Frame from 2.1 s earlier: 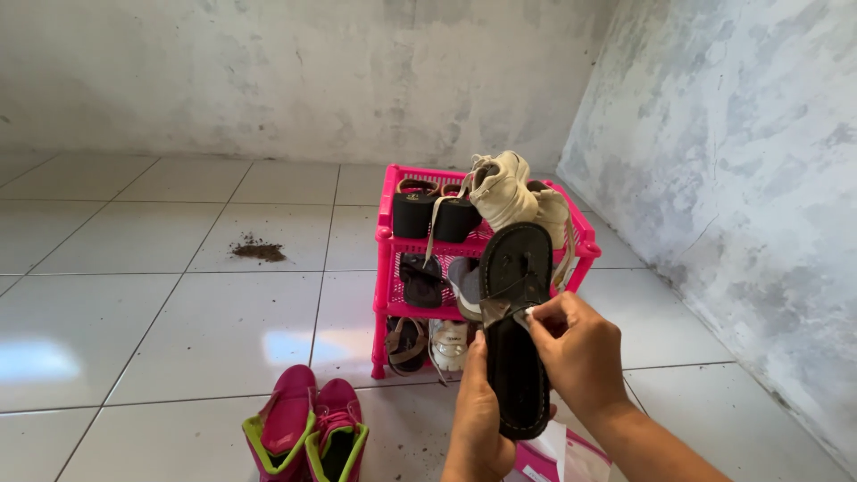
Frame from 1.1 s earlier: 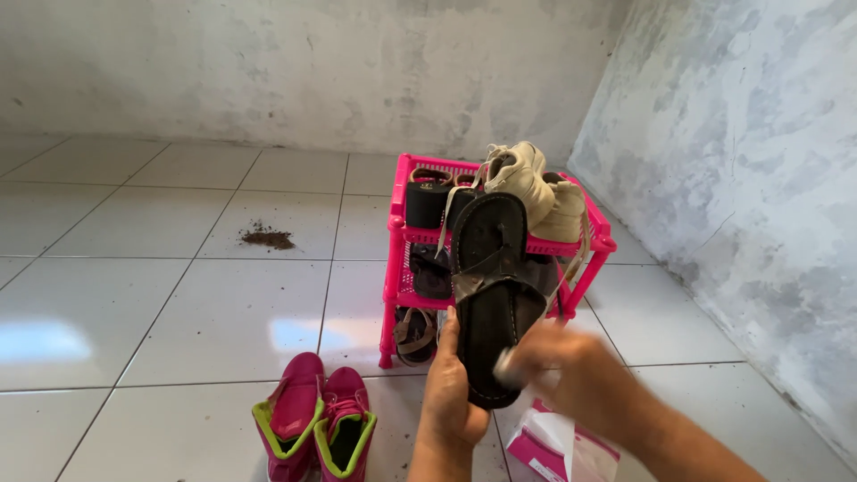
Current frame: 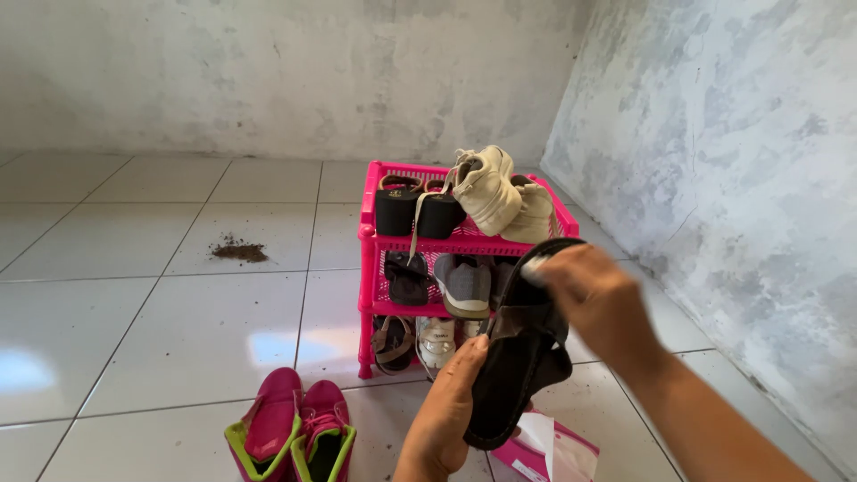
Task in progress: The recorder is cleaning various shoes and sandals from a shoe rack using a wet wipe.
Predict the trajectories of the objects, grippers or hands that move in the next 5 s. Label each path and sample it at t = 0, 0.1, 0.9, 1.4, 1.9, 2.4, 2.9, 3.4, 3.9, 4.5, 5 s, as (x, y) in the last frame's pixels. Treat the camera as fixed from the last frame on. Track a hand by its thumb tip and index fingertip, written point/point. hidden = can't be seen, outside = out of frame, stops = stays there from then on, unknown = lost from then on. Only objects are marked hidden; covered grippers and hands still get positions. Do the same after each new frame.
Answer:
black flip-flop sandal: (522, 344) (518, 342) (514, 340) (508, 350) (494, 335) (498, 341) (464, 313) (464, 303) (469, 302) (450, 289) (474, 288)
crumpled white wet wipe: (536, 270) (534, 267) (599, 240) (569, 269) (546, 264) (572, 248) (560, 263) (512, 276) (478, 315) (514, 288) (544, 265)
left hand: (480, 340)/(502, 340) (476, 340)/(493, 337) (468, 345)/(485, 341) (466, 354)/(481, 347) (447, 336)/(474, 350) (445, 337)/(485, 351) (416, 324)/(459, 323) (411, 314)/(462, 318) (425, 316)/(463, 317) (408, 314)/(449, 308) (484, 355)/(426, 286)
right hand: (544, 274)/(539, 267) (546, 271)/(541, 264) (619, 243)/(600, 238) (574, 268)/(567, 271) (545, 263)/(543, 247) (589, 248)/(593, 238) (581, 263)/(579, 246) (532, 278)/(528, 263) (486, 331)/(474, 316) (463, 394)/(456, 383) (555, 274)/(554, 257)

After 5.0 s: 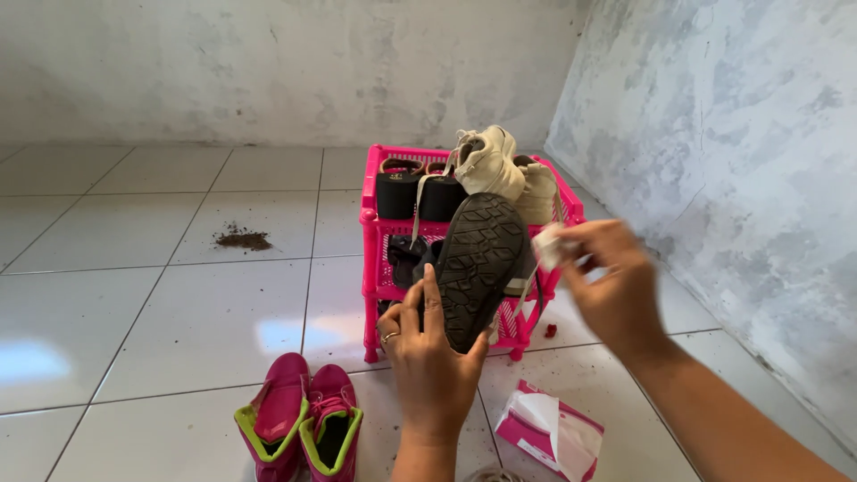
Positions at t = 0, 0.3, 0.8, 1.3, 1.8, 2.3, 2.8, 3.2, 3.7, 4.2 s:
black flip-flop sandal: (477, 270) (485, 266) (495, 291) (513, 287) (485, 274) (489, 279) (485, 276) (517, 286) (512, 310) (515, 290)
crumpled white wet wipe: (549, 245) (474, 299) (482, 267) (546, 239) (574, 266) (559, 254) (588, 240) (612, 229) (501, 273) (491, 278)
left hand: (489, 338)/(427, 269) (493, 331)/(422, 266) (495, 344)/(439, 274) (500, 356)/(456, 278) (482, 343)/(409, 263) (487, 344)/(418, 266) (486, 342)/(413, 266) (496, 362)/(451, 278) (509, 359)/(482, 286) (506, 365)/(470, 284)
right hand: (560, 254)/(560, 235) (499, 307)/(481, 295) (508, 272)/(494, 258) (555, 248)/(540, 239) (581, 287)/(571, 277) (567, 262)/(562, 251) (534, 349)/(519, 338) (600, 238)/(597, 226) (508, 295)/(497, 284) (493, 314)/(477, 298)

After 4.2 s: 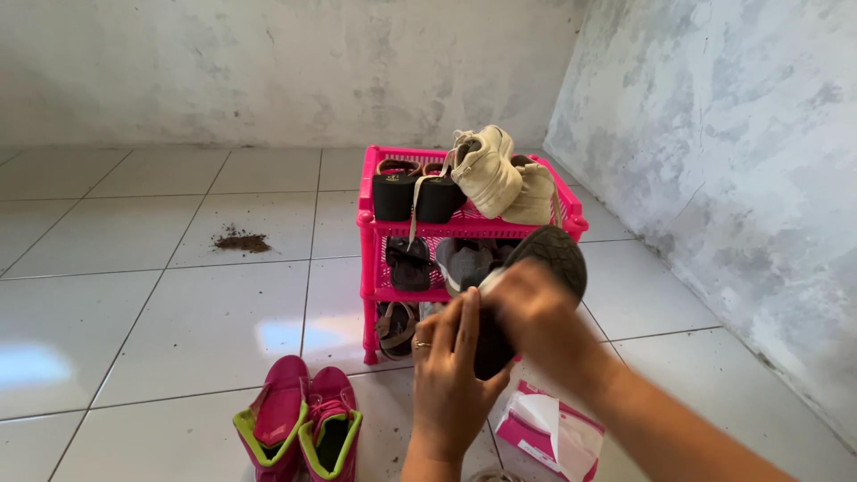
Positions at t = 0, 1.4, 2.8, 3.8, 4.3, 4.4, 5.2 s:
black flip-flop sandal: (516, 295) (421, 312) (412, 264) stops
crumpled white wet wipe: (491, 283) (537, 279) (538, 294) (548, 308) (546, 310) (546, 310) hidden
pink sneaker with green lining: (332, 424) (332, 424) (332, 424) (332, 422) (379, 399) (374, 400) (400, 409)
left hand: (508, 370)/(470, 289) (389, 321)/(430, 311) (386, 300)/(374, 293) (378, 407)/(332, 400) (417, 399)/(380, 376) (416, 379)/(395, 372) (411, 275)/(382, 266)
right hand: (494, 319)/(477, 303) (539, 289)/(532, 280) (541, 298)/(531, 292) (538, 320)/(540, 307) (541, 317)/(540, 309) (541, 319)/(544, 311) (508, 297)/(492, 292)

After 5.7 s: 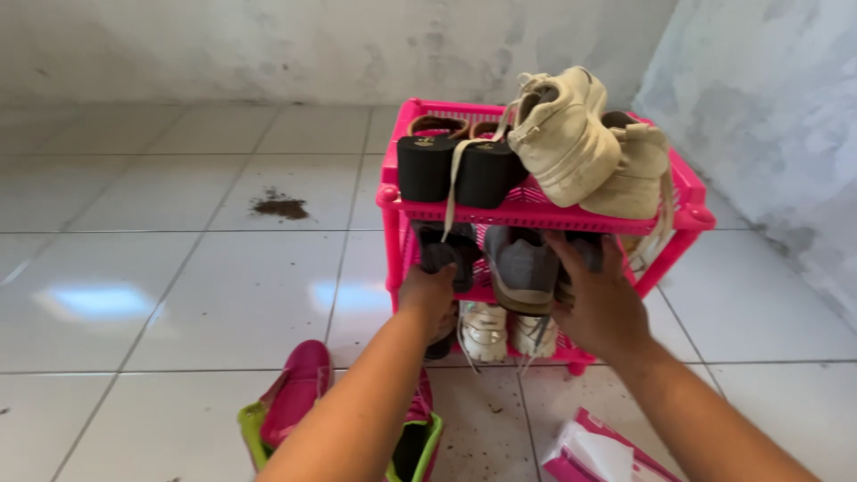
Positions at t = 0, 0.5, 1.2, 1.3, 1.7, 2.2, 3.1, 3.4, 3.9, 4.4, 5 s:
black flip-flop sandal: (449, 257) (450, 253) (453, 255) (456, 254) (455, 254) (448, 256) (467, 261) (550, 265) (579, 268) stops
black flip-flop sandal: (442, 238) (442, 238) (442, 238) (442, 238) (442, 238) (442, 238) (436, 255) (484, 262) (521, 269) stops
crumpled white wet wipe: hidden hidden hidden hidden hidden hidden hidden hidden (591, 334) (535, 382) (449, 383)
pair of grey sneakers: (542, 266) (545, 266) (680, 321) (736, 340) (746, 410) (706, 441) (703, 418) stops
left hand: (453, 264)/(439, 275) (443, 268)/(444, 267) (455, 268)/(451, 272) (453, 270)/(451, 277) (455, 272)/(447, 277) (452, 269)/(451, 278) (442, 274)/(433, 277) (481, 274)/(479, 280) (536, 291)/(497, 283) (434, 282)/(427, 300) (421, 332)/(423, 344)
right hand: (556, 305)/(553, 229) (534, 293)/(557, 250) (775, 323)/(770, 307) (845, 325)/(836, 314) (769, 394)/(787, 393) (678, 398)/(684, 388) (493, 271)/(499, 286) (569, 287)/(563, 296) (602, 297)/(589, 305) (528, 339)/(529, 348) (439, 340)/(438, 357)

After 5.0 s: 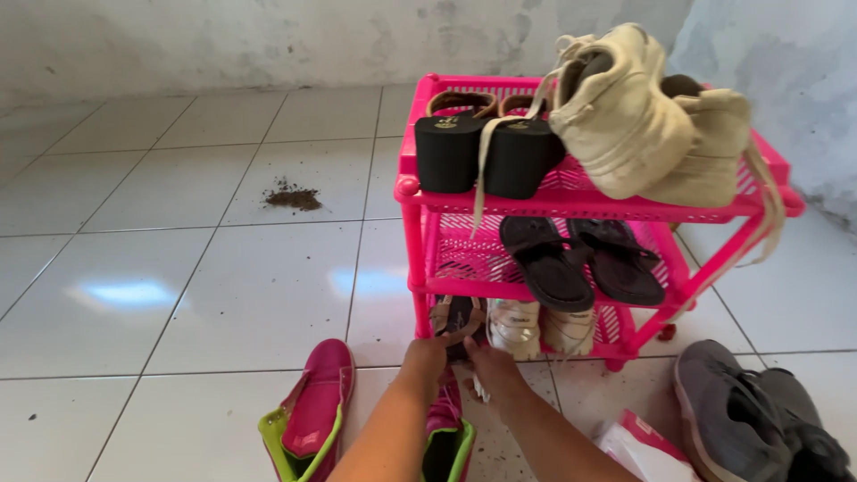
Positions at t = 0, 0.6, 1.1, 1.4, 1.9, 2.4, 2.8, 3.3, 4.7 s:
black flip-flop sandal: (546, 262) (546, 262) (546, 262) (546, 262) (546, 262) (546, 262) (546, 262) (546, 262) (570, 246)
crumpled white wet wipe: (479, 387) (473, 367) (501, 380) (582, 454) outside (551, 348) (530, 335) hidden hidden
black sandal with tan straps: (459, 321) (463, 319) (477, 328) (530, 382) (571, 390) (530, 275) (512, 242) (510, 244) (497, 251)
black sandal with tan straps: hidden hidden (454, 343) (488, 391) (499, 354) (470, 283) (460, 259) (460, 261) (453, 252)
left hand: (447, 332)/(449, 344) (442, 331)/(442, 342) (437, 319)/(452, 334) (485, 369)/(501, 391) (498, 378)/(514, 370) (469, 284)/(478, 284) (466, 268)/(464, 270) (474, 289)/(457, 282) (492, 277)/(429, 250)
right hand: (467, 341)/(466, 358) (465, 323)/(464, 332) (489, 339)/(488, 344) (547, 401)/(552, 412) (595, 444)/(593, 450) (545, 292)/(536, 303) (519, 286)/(510, 299) (531, 283)/(526, 236) (535, 301)/(557, 239)

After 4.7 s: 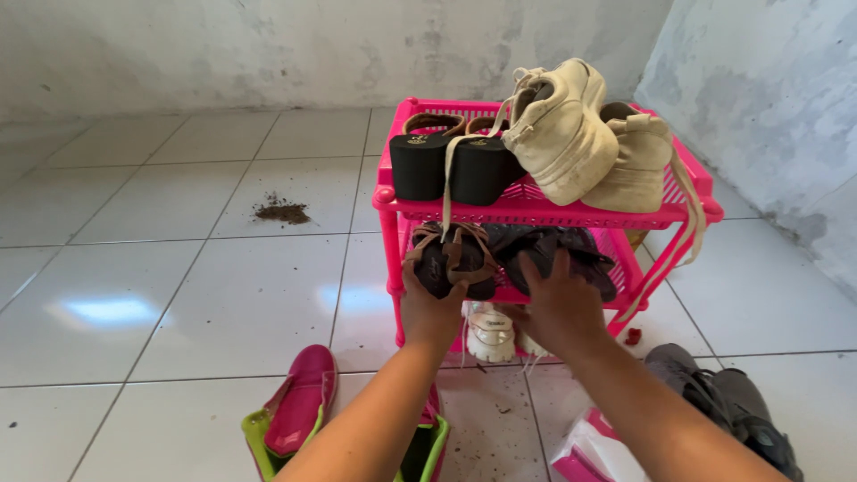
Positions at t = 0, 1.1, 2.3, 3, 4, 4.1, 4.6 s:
small white sneaker: (532, 340) (532, 340) (532, 340) (532, 340) (537, 332) (538, 335) (587, 381)
left hand: (465, 284)/(407, 259) (442, 286)/(413, 256) (441, 277)/(436, 262) (433, 418)/(431, 396) (505, 348)/(466, 297) (503, 356)/(468, 300) (561, 421)/(543, 324)
right hand: (502, 304)/(521, 248) (547, 317)/(546, 290) (485, 294)/(485, 281) (516, 375)/(507, 347) (543, 336)/(551, 311) (546, 334)/(556, 323) (609, 379)/(612, 362)

